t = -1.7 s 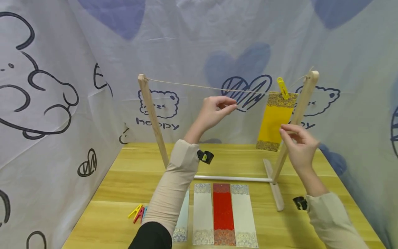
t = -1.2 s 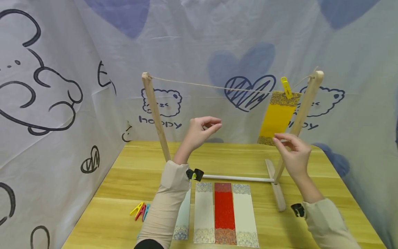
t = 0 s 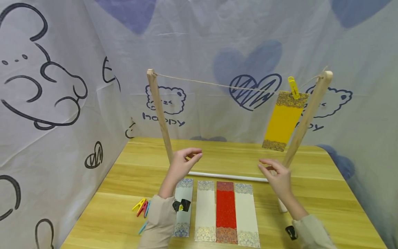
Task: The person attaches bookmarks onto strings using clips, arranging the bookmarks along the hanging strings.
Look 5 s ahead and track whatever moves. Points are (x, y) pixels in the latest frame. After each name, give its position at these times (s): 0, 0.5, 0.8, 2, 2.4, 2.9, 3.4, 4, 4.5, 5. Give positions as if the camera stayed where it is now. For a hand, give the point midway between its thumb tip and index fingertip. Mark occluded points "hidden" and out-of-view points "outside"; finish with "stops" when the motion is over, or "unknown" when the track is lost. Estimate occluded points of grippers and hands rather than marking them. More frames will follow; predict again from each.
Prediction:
left hand: (201, 152) (195, 163) (193, 170) (157, 192) (151, 203) (149, 216) (152, 214) (152, 217) stops
right hand: (256, 162) (249, 170) (244, 177) (240, 188) stops

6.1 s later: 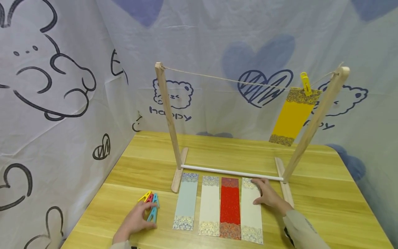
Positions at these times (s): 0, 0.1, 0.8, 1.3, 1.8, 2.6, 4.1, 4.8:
cream bookmark with patterned ends: (252, 210) (252, 210) (252, 208) (254, 207) (251, 204) (249, 197) (252, 179) (256, 170)
light blue plastic clip: (152, 214) (152, 213) (150, 200) (149, 199) (151, 198) (157, 191) (184, 170) (194, 160)
left hand: (159, 211) (158, 209) (153, 197) (151, 195) (154, 194) (159, 187) (182, 169) (191, 159)
right hand: (247, 187) (247, 187) (249, 185) (251, 181) (251, 178) (250, 171) (256, 157) (261, 150)

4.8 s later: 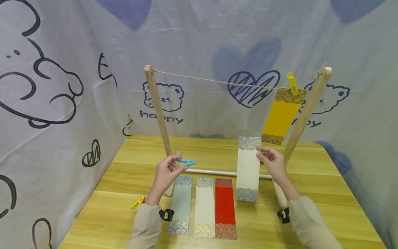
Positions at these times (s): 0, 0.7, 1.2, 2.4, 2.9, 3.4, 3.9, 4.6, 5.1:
cream bookmark with patterned ends: (249, 170) (250, 156) (251, 147) (255, 133) (255, 130) (256, 127) stops
light blue plastic clip: (187, 163) (193, 150) (198, 144) (219, 119) (226, 106) (235, 97) (244, 90) (256, 82) (259, 84)
left hand: (184, 161) (189, 149) (194, 142) (213, 118) (220, 105) (229, 96) (239, 88) (251, 80) (253, 82)
right hand: (252, 150) (256, 138) (259, 130) (262, 117) (263, 114) (264, 111) stops

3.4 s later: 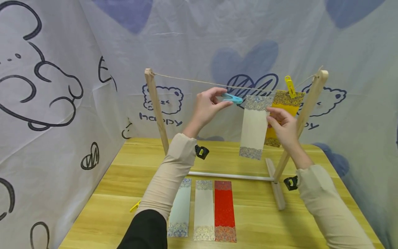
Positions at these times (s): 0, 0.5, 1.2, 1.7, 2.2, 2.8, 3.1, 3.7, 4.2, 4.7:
cream bookmark with patterned ends: (254, 129) (256, 129) (256, 128) (257, 129) (258, 128) (259, 125) (261, 126) (263, 126) (265, 126) (251, 130)
light blue plastic clip: (233, 99) (242, 92) (254, 84) (257, 87) (257, 89) (258, 92) (259, 95) (259, 94) (258, 95) (261, 98)
left hand: (227, 99) (237, 91) (249, 82) (251, 84) (252, 86) (253, 89) (256, 91) stops

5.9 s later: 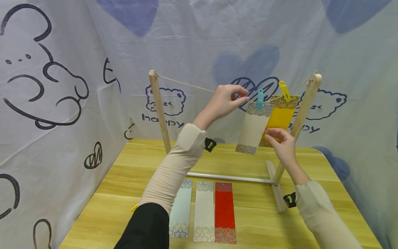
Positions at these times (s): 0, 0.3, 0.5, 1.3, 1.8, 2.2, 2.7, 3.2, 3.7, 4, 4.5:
left hand: (245, 99) (235, 109) (230, 115) (205, 137) (192, 150) (182, 158) (168, 168) (155, 183) (153, 195) (152, 199) (151, 204)
right hand: (262, 132) (261, 137) (259, 138) (252, 149) (248, 159) (245, 163) (236, 171) (229, 181) (227, 186) (226, 186) (223, 191)

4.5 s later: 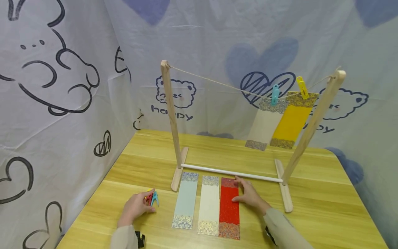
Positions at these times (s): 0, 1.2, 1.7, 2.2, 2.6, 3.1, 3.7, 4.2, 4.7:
light blue plastic clip: (155, 199) (155, 198) (158, 194) (158, 193) (157, 193) (159, 189) (164, 186) (172, 188) (178, 188)
left hand: (157, 195) (156, 196) (160, 192) (160, 192) (159, 193) (160, 187) (166, 184) (174, 183) (179, 181)
right hand: (229, 187) (231, 188) (231, 188) (230, 187) (232, 188) (232, 187) (233, 185) (234, 180) (237, 173)

